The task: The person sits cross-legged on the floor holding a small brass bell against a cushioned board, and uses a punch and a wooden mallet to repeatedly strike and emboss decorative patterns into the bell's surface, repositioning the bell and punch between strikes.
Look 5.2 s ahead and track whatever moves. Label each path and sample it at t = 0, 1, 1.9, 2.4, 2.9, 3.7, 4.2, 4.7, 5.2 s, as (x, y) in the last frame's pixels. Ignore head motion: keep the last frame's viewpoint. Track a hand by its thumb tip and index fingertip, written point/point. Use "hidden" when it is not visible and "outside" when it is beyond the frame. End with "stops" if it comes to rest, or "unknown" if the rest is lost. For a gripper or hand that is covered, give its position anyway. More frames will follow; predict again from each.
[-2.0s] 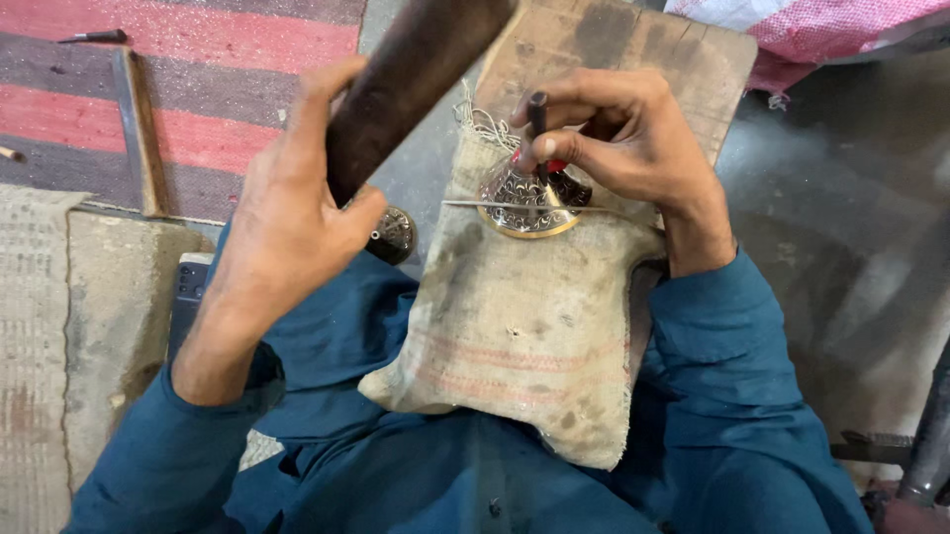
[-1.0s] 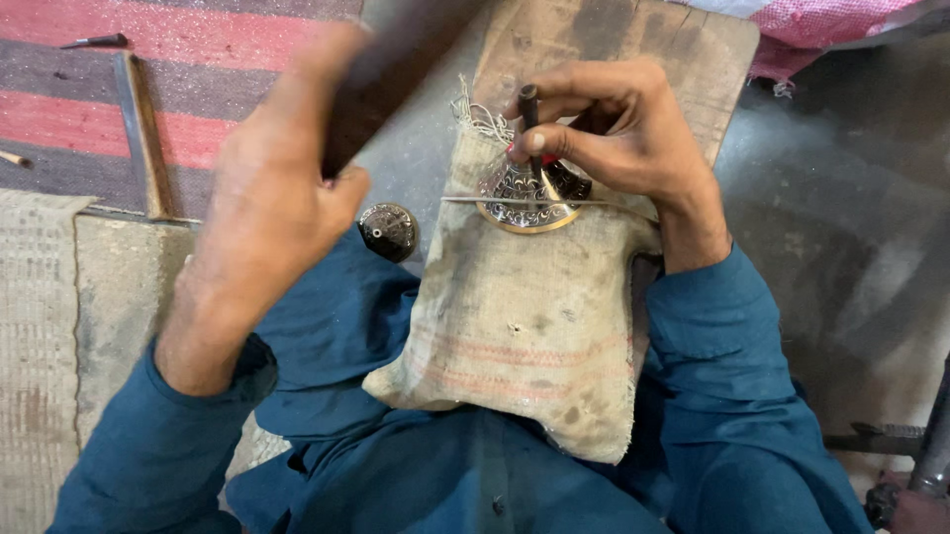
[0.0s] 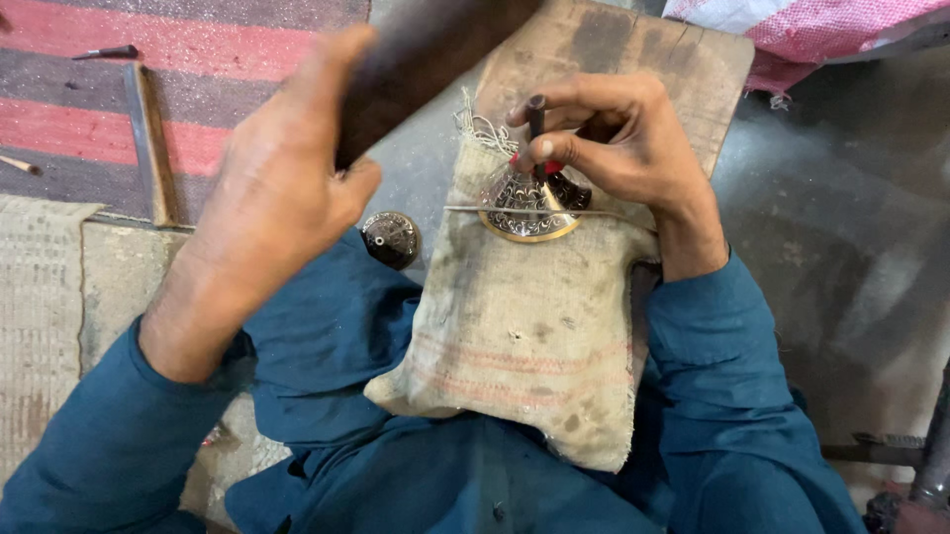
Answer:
dark wooden mallet stick: (393, 82) (367, 68) (330, 292) (330, 292) (330, 292) (336, 183) (296, 147) (266, 147) (277, 140)
dark metal punch: (537, 138) (545, 139) (764, 275) (765, 340) (710, 171) (549, 134) (542, 142) (550, 130) (550, 129)
left hand: (377, 156)/(365, 19) (354, 134)/(374, 10) (555, 227)/(520, 114) (547, 249)/(587, 100) (554, 225)/(523, 111) (390, 240)/(373, 170) (376, 191)/(366, 89) (372, 170)/(334, 57) (378, 171)/(357, 65)
right hand: (533, 149)/(521, 115) (542, 149)/(530, 117) (774, 267)/(780, 244) (772, 334)/(780, 313) (693, 185)/(710, 154) (543, 141)/(542, 102) (541, 145)/(534, 103) (546, 134)/(546, 96) (546, 133)/(544, 94)

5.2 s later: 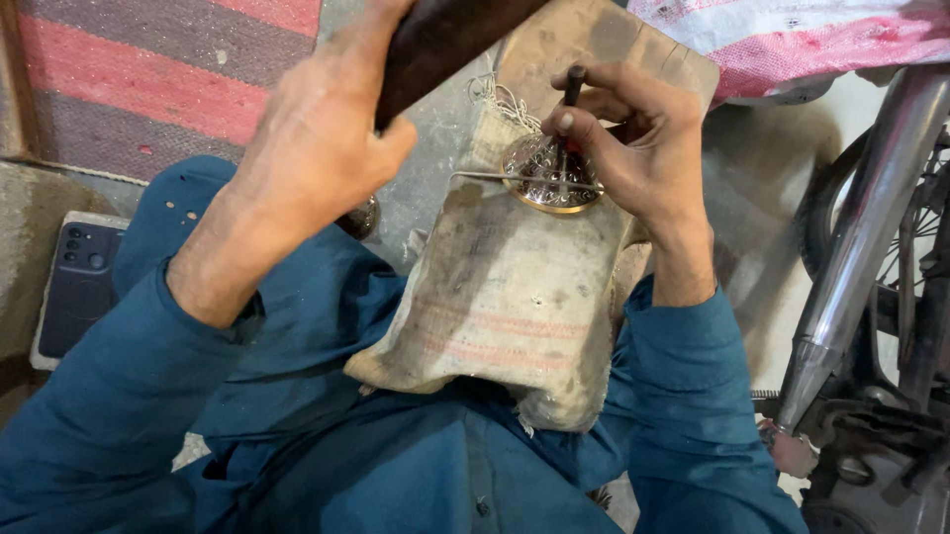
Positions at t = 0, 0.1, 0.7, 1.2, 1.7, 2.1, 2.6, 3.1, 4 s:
dark wooden mallet stick: (423, 52) (410, 72) (414, 67) (442, 31) (410, 74) (444, 68) (451, 57) (458, 57) (481, 21)
left hand: (398, 122)/outside (393, 113)/outside (394, 107)/outside (401, 99)/outside (423, 136)/(401, 25) (398, 150)/(397, 24) (380, 120)/outside (385, 107)/outside (401, 91)/outside
right hand: (563, 114)/(567, 76) (562, 112)/(567, 73) (565, 110)/(568, 79) (563, 116)/(563, 80) (571, 112)/(567, 79) (556, 130)/(554, 99) (559, 124)/(557, 89) stops

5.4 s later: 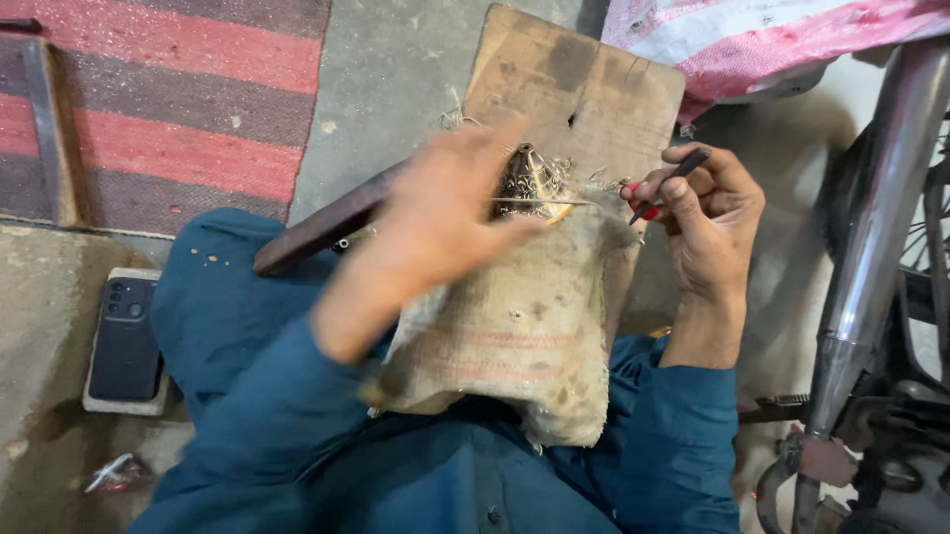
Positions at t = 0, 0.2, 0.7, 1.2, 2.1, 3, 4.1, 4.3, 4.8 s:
dark wooden mallet stick: (344, 215) (344, 215) (344, 215) (368, 191) (351, 143) (364, 94) (381, 94) (370, 105) (354, 118)
dark metal punch: (668, 184) (671, 199) (608, 153) (539, 137) (542, 132) (538, 133) (537, 136) stops
left hand: (540, 229)/(515, 118) (565, 225)/(540, 130) (504, 227)/(540, 126) (380, 241)/(359, 195) (340, 175)/(367, 96) (356, 129)/(376, 24) (372, 137)/(381, 30) (370, 134)/(386, 26) (342, 151)/(381, 53)
right hand: (670, 179)/(672, 153) (670, 197)/(674, 174) (604, 157)/(608, 127) (535, 147)/(535, 109) (532, 132)/(534, 104) (534, 137)/(536, 106) stops

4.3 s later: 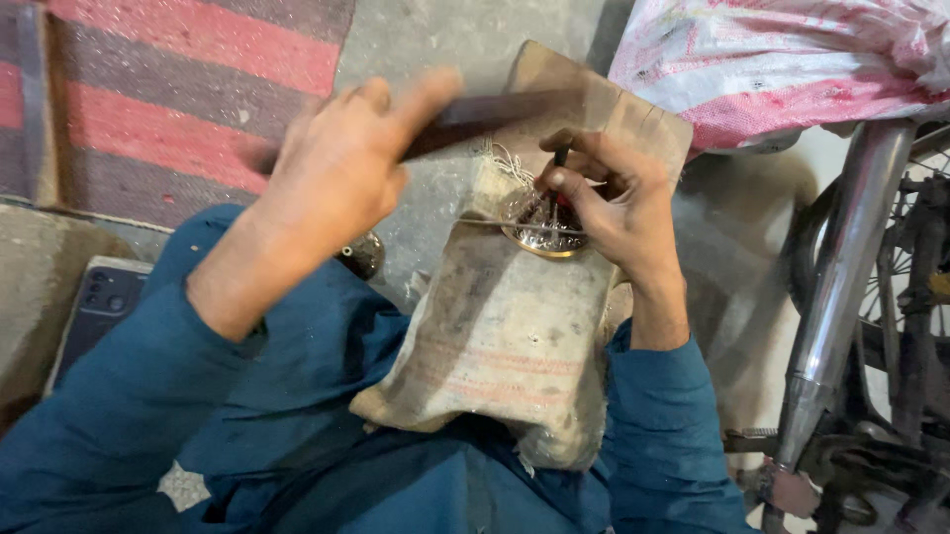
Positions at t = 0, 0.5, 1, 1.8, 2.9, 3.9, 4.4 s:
dark wooden mallet stick: (423, 126) (398, 134) (394, 166) (419, 155) (435, 145) (440, 131) (412, 124)
left hand: (406, 150)/(446, 53) (373, 162)/(430, 76) (438, 238)/(411, 160) (384, 194)/(396, 98) (400, 178)/(433, 73) (407, 164)/(451, 70) (374, 156)/(426, 80)
right hand: (556, 174)/(553, 142) (559, 174)/(559, 139) (553, 176)/(546, 145) (542, 184)/(536, 152) (545, 178)/(543, 146) (550, 178)/(545, 149) (563, 175)/(562, 148)

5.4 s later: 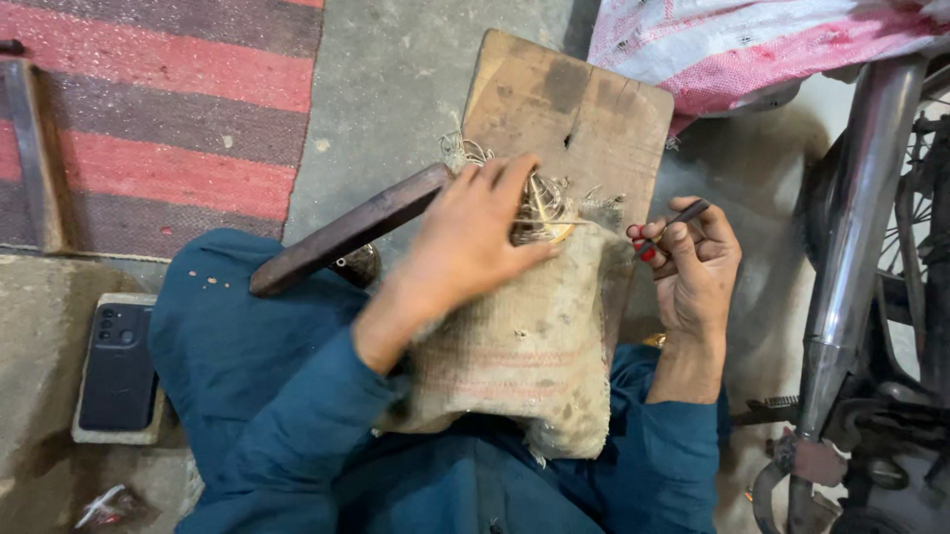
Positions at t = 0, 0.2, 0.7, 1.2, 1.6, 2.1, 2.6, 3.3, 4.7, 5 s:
dark wooden mallet stick: (352, 228) (352, 228) (362, 225) (382, 156) (350, 159) (345, 129) (357, 138) (371, 116) (386, 129) (382, 137)
dark metal punch: (668, 227) (660, 203) (537, 162) (532, 162) (529, 162) (536, 160) (538, 162) (538, 161) (528, 169) (533, 158)
engraved brass bell: (545, 209) (535, 210) (523, 213) stops
left hand: (557, 250)/(530, 149) (519, 259)/(540, 168) (371, 262)/(357, 220) (384, 209)/(374, 125) (342, 184)/(375, 109) (371, 183)/(359, 70) (372, 175)/(384, 83) (362, 163)/(389, 84) (372, 176)/(377, 74) (350, 188)/(357, 91)
right hand: (677, 221)/(678, 201) (653, 201)/(664, 169) (536, 171)/(531, 133) (529, 167)/(526, 133) (528, 166)/(522, 134) (531, 167)/(533, 131) (532, 164)/(533, 129) (531, 162)/(531, 132) (529, 177)/(520, 150) (530, 167)/(523, 135)

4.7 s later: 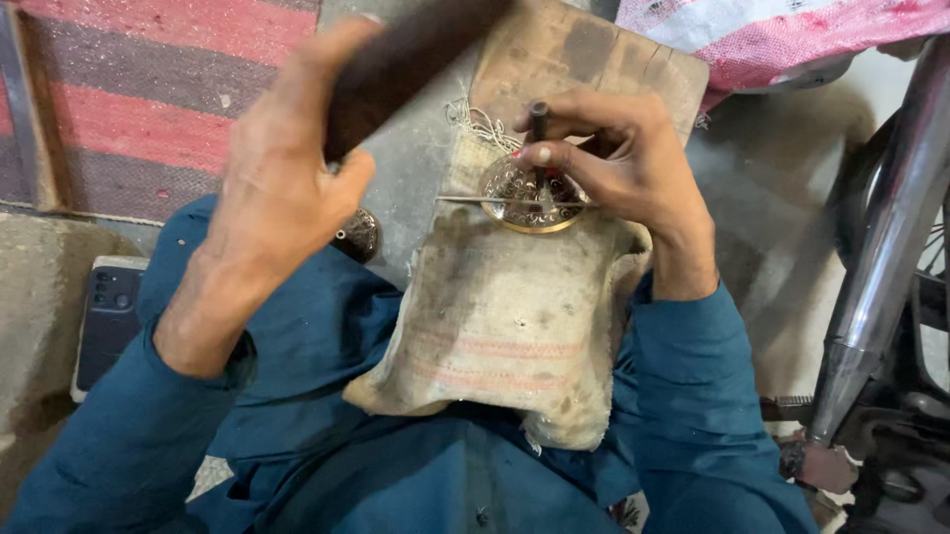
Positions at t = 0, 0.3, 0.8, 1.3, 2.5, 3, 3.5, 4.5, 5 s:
dark wooden mallet stick: (371, 92) (369, 101) (381, 98) (382, 86) (386, 65) (298, 280) (289, 413) stops
dark metal punch: (539, 144) (545, 132) (537, 136) (539, 135) (541, 135) (712, 165) (605, 260) (596, 239) hidden
engraved brass bell: (530, 194) (530, 194) (530, 194) (530, 194) (530, 194) (530, 194) (530, 194) (320, 182) (355, 212)
left hand: (367, 145)/(369, 27) (343, 158)/(350, 47) (346, 131)/(393, 33) (354, 131)/(385, 22) (360, 107)/outside (281, 318)/(287, 268) (482, 179)/(486, 130) (357, 146)/(321, 99) (381, 209)/(379, 138)
right hand: (540, 152)/(532, 122) (542, 142)/(536, 105) (537, 145)/(528, 108) (537, 141)/(533, 97) (541, 144)/(528, 106) (711, 166)/(719, 150) (583, 248)/(611, 212) (576, 229)/(600, 201) (658, 284)/(643, 273)

